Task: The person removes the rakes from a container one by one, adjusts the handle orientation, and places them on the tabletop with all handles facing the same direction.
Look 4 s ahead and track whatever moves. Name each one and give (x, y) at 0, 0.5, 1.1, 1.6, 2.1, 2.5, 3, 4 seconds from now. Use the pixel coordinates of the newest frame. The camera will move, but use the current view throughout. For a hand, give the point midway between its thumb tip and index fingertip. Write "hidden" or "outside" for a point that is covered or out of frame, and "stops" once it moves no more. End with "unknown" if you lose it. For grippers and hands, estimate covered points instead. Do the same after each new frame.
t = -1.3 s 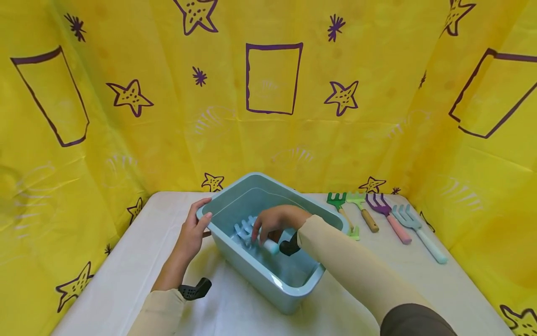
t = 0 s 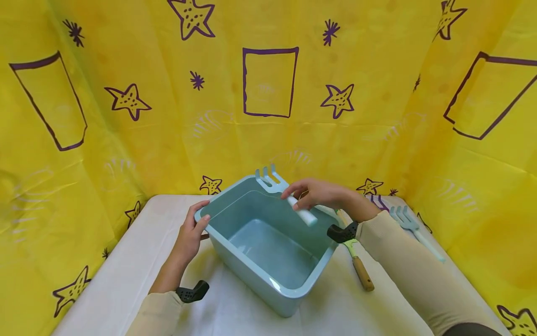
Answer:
light blue toy rake with pale handle: (286, 195) (317, 195) (350, 208) (373, 231) (394, 254) (409, 269) (418, 277) (431, 279)
right hand: (285, 206) (316, 205) (350, 218) (371, 240) (392, 262) (410, 278) (420, 289) (432, 292)

